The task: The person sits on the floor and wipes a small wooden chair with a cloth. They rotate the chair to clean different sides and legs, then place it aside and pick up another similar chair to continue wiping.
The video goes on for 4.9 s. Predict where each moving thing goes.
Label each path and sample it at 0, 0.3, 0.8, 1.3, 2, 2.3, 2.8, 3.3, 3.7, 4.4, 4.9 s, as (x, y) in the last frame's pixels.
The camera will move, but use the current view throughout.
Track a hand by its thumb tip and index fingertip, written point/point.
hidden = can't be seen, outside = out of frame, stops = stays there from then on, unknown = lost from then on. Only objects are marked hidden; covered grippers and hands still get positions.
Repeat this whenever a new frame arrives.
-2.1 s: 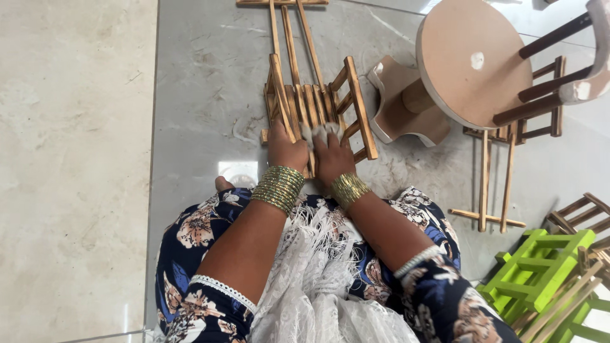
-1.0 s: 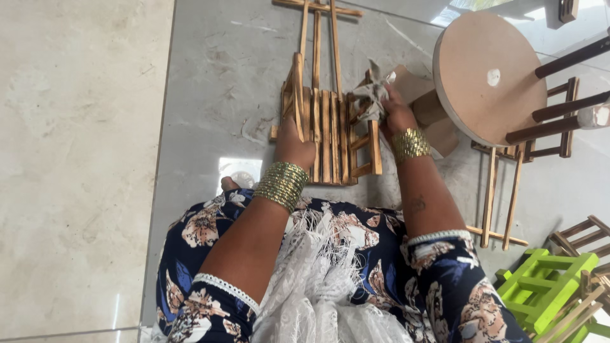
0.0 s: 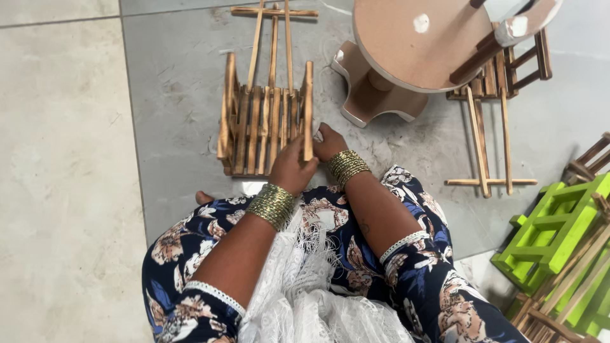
small slatted wooden cart with long poles: (267, 116) (252, 115) (253, 110) (254, 114) (256, 112) (254, 108) (250, 103) stops
grey wiping cloth: (311, 124) (292, 129) (305, 125) (305, 118) (316, 108) (323, 115) (300, 133) (296, 143) (310, 144) (308, 149) (317, 142)
left hand: (316, 159)/(300, 129) (283, 152)/(270, 125) (271, 155)/(262, 127) (277, 160)/(273, 131) (264, 155)/(260, 136) (266, 152)/(255, 136) (275, 145)/(258, 148) (282, 140)/(265, 146) (288, 139)/(272, 145) stops
right hand: (307, 138)/(316, 128) (292, 137)/(300, 109) (307, 133)/(311, 108) (293, 133)/(309, 110) (310, 114)/(326, 94) (326, 129)/(332, 113) (305, 144)/(301, 118) (294, 161)/(296, 135) (290, 165)/(292, 145) (278, 180)/(275, 162) (296, 156)/(298, 137)

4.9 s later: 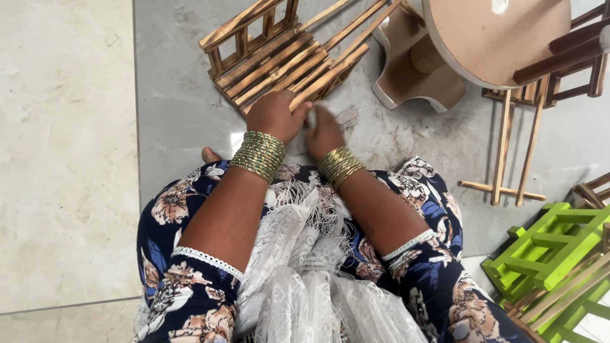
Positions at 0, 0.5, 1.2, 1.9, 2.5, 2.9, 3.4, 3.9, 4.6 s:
small slatted wooden cart with long poles: (281, 59) (283, 54) (295, 67) (317, 84) (334, 79) (332, 82) (334, 86) (332, 85) (337, 90)
grey wiping cloth: (335, 116) (353, 82) (357, 80) (375, 72) (286, 66) (351, 26) (298, 89) (301, 84) hidden
left hand: (310, 104)/(290, 107) (299, 116)/(296, 100) (320, 136)/(319, 120) (279, 82)/(252, 60) (283, 70)/(286, 75) (300, 79)/(291, 80) (290, 84)/(284, 72) (295, 90)/(287, 71) (305, 113)/(294, 78)
right hand: (311, 126)/(316, 107) (358, 94)/(363, 72) (335, 113)/(321, 101) (379, 86)/(371, 67) (284, 78)/(287, 55) (347, 19)/(355, 13) (280, 106)/(285, 93) (281, 102)/(299, 78) (297, 139)/(304, 123)

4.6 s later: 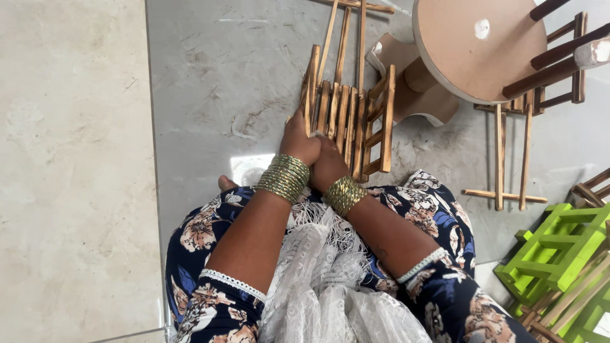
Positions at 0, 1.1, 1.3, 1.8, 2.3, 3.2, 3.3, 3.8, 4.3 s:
small slatted wooden cart with long poles: (341, 112) (342, 111) (343, 111) (342, 108) (320, 97) (326, 90) (326, 83) (279, 87) (301, 106)
grey wiping cloth: hidden (329, 77) (334, 79) (340, 134) (330, 140) (333, 142) (339, 140) (362, 174) (328, 137)
left hand: (312, 135)/(300, 104) (322, 142)/(303, 113) (325, 138)/(306, 114) (317, 130)/(304, 110) (306, 129)/(292, 109) (278, 94)/(289, 93) (291, 103)/(293, 95) (283, 115)/(255, 88) (294, 115)/(282, 96)
right hand: (306, 160)/(312, 144) (331, 70)/(330, 54) (332, 85)/(330, 73) (326, 168)/(328, 147) (322, 174)/(324, 140) (334, 146)/(343, 140) (347, 143)/(358, 136) (347, 167)/(359, 164) (346, 145)/(334, 132)

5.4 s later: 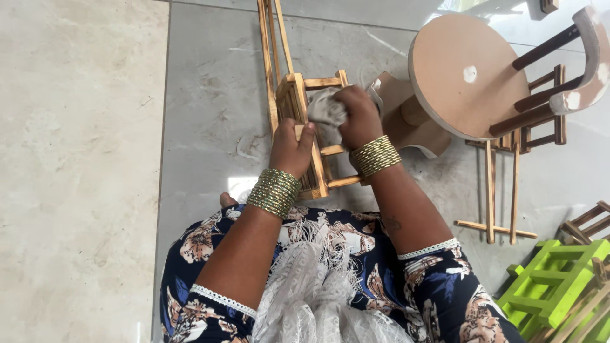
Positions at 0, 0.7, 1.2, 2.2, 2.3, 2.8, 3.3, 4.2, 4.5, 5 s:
small slatted wooden cart with long poles: (307, 124) (308, 126) (313, 130) (315, 131) (314, 130) (297, 117) (290, 115) (309, 111) (322, 108) (314, 119)
grey wiping cloth: (329, 108) (289, 94) (309, 112) (313, 178) (313, 180) (350, 159) (336, 143) (326, 158) (324, 164) (315, 183)
left hand: (313, 125)/(300, 127) (327, 139)/(302, 124) (321, 144)/(310, 125) (285, 121)/(286, 115) (267, 117)/(270, 119) (301, 127)/(282, 120) (303, 133)/(288, 126) (327, 155)/(312, 135) (339, 179)/(315, 137) (294, 151)/(252, 107)
right hand: (340, 107)/(335, 94) (305, 101)/(297, 81) (327, 135)/(320, 116) (305, 200)/(320, 171) (305, 203)/(324, 172) (351, 177)/(360, 161) (324, 171)/(322, 147) (310, 156)/(333, 126) (319, 148)/(341, 133) (315, 152)/(328, 139)

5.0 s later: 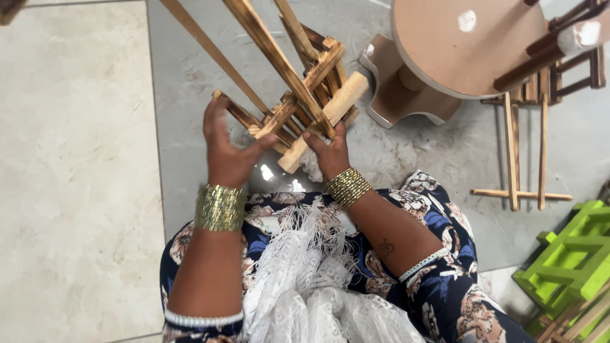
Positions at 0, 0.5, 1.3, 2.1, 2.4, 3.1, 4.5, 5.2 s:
small slatted wooden cart with long poles: (303, 100) (296, 102) (279, 80) (276, 88) (281, 82) (279, 76) (289, 98) (285, 94)
grey wiping cloth: (313, 166) (314, 169) (311, 81) outside (326, 81) (297, 81) outside (330, 51)
left hand: (277, 137)/(227, 98) (284, 138)/(256, 107) (271, 106)/(252, 95) (285, 116)/(271, 101) (287, 112)/(268, 99) (281, 118)/(262, 97) (290, 119)/(271, 103) (289, 117)/(271, 102)
right hand: (307, 134)/(321, 119) (302, 135)/(316, 120) (297, 118)/(292, 101) (261, 73)/(247, 50) (319, 90)/(313, 72) (294, 111)/(282, 83) outside (327, 91)/(305, 71)

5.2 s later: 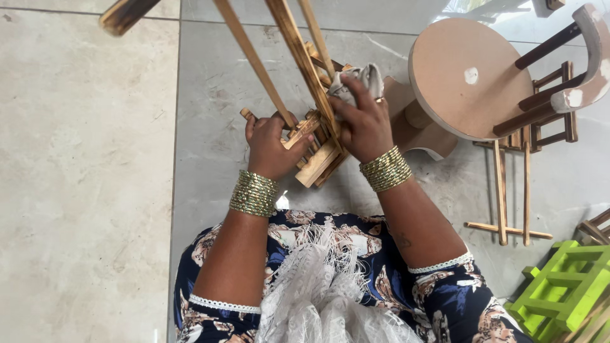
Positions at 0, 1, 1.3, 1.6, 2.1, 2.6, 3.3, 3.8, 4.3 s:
small slatted wooden cart with long poles: (310, 119) (318, 117) (317, 117) (318, 118) (315, 116) (325, 118) (316, 102) (310, 104) (306, 118)
grey wiping cloth: (356, 86) (369, 101) (363, 106) (367, 104) (364, 111) (389, 119) (323, 158) (309, 169) (343, 137)
left hand: (311, 140)/(295, 125) (313, 140)/(300, 126) (312, 138)/(298, 125) (314, 140)/(300, 126) (314, 137)/(299, 123) (320, 140)/(305, 127) (315, 134)/(293, 119) (306, 136)/(283, 126) (293, 145)/(273, 132)
right hand: (349, 120)/(332, 100) (359, 134)/(347, 123) (359, 119)/(361, 97) (358, 136)/(347, 129) (354, 145)/(345, 137) (383, 145)/(377, 130) (334, 168)/(318, 158) (319, 190)/(310, 185) (351, 151)/(354, 131)

